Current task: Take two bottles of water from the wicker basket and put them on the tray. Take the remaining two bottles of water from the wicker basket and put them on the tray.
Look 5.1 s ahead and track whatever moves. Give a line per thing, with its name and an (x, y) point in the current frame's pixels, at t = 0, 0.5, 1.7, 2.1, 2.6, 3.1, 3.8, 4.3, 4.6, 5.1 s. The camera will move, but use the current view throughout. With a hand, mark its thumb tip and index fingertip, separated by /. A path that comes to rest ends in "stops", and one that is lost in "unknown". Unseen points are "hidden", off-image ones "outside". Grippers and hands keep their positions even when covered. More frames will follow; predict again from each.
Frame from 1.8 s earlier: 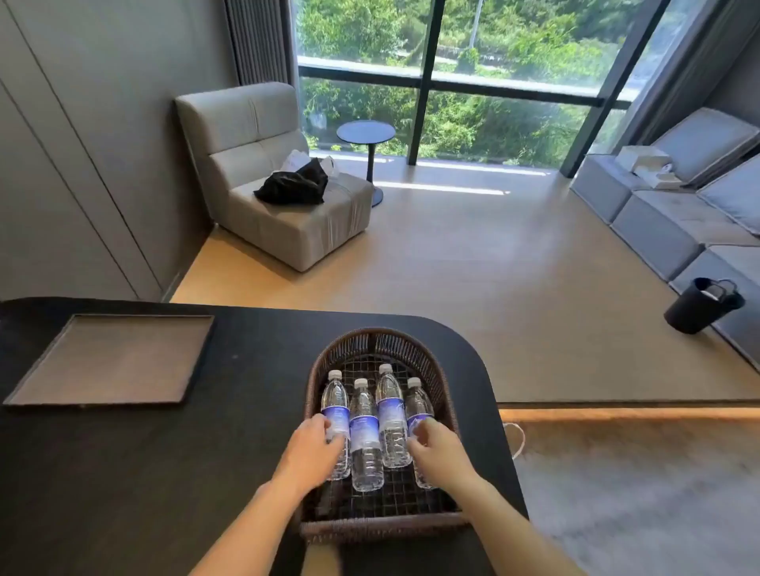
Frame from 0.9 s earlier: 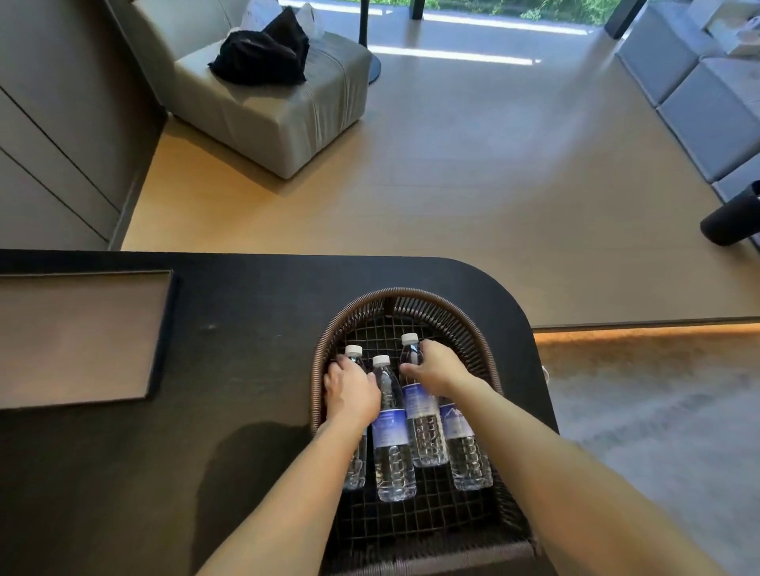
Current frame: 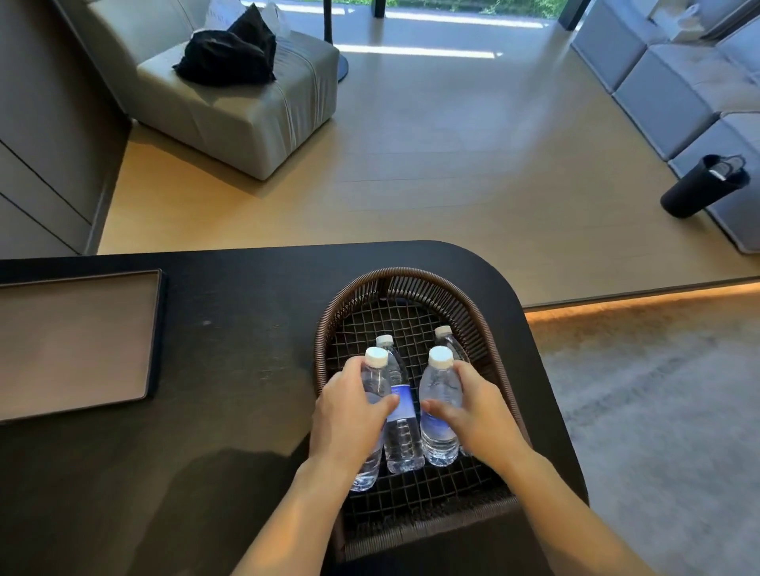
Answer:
clear water bottle with blue label: (372, 416) (366, 472) outside outside outside outside outside stops
clear water bottle with blue label: (441, 406) (456, 464) outside outside outside outside outside stops
left hand: (393, 392)/(372, 363) (398, 494)/(361, 422) outside outside outside outside outside (6, 526)/(21, 496) outside/(175, 574) (370, 525)/(353, 506)
right hand: (423, 403)/(437, 371) (431, 487)/(460, 436) outside outside outside outside outside (115, 506)/(156, 455) outside/(306, 529) (452, 519)/(472, 493)

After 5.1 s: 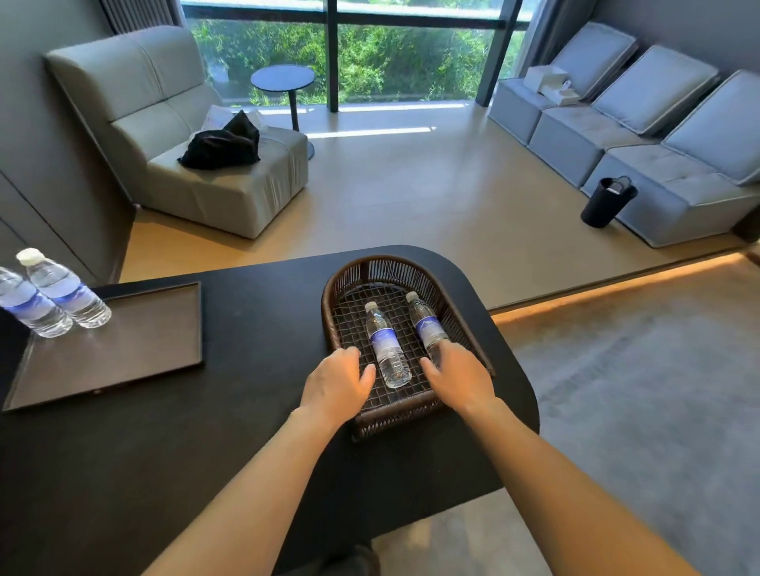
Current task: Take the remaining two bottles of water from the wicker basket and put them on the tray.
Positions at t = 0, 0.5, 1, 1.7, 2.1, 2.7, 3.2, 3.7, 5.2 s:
clear water bottle with blue label: (386, 344) (386, 344) (387, 348) (388, 347) (386, 346) (386, 345) (302, 378) (111, 396) outside
clear water bottle with blue label: (430, 329) (430, 329) (413, 342) (414, 349) (417, 352) (424, 336) (368, 359) (203, 362) (59, 317)
left hand: (373, 362)/(362, 362) (391, 324)/(378, 328) (391, 312)/(369, 319) (392, 315)/(380, 315) (391, 316)/(381, 310) (399, 335)/(389, 317) (319, 372)/(303, 346) (123, 388)/(100, 366) (4, 319)/outside
right hand: (422, 358)/(434, 350) (415, 320)/(426, 320) (405, 316)/(419, 316) (398, 324)/(408, 323) (403, 328)/(411, 325) (412, 332)/(422, 308) (353, 369)/(363, 328) (170, 375)/(185, 327) (19, 321)/(41, 288)

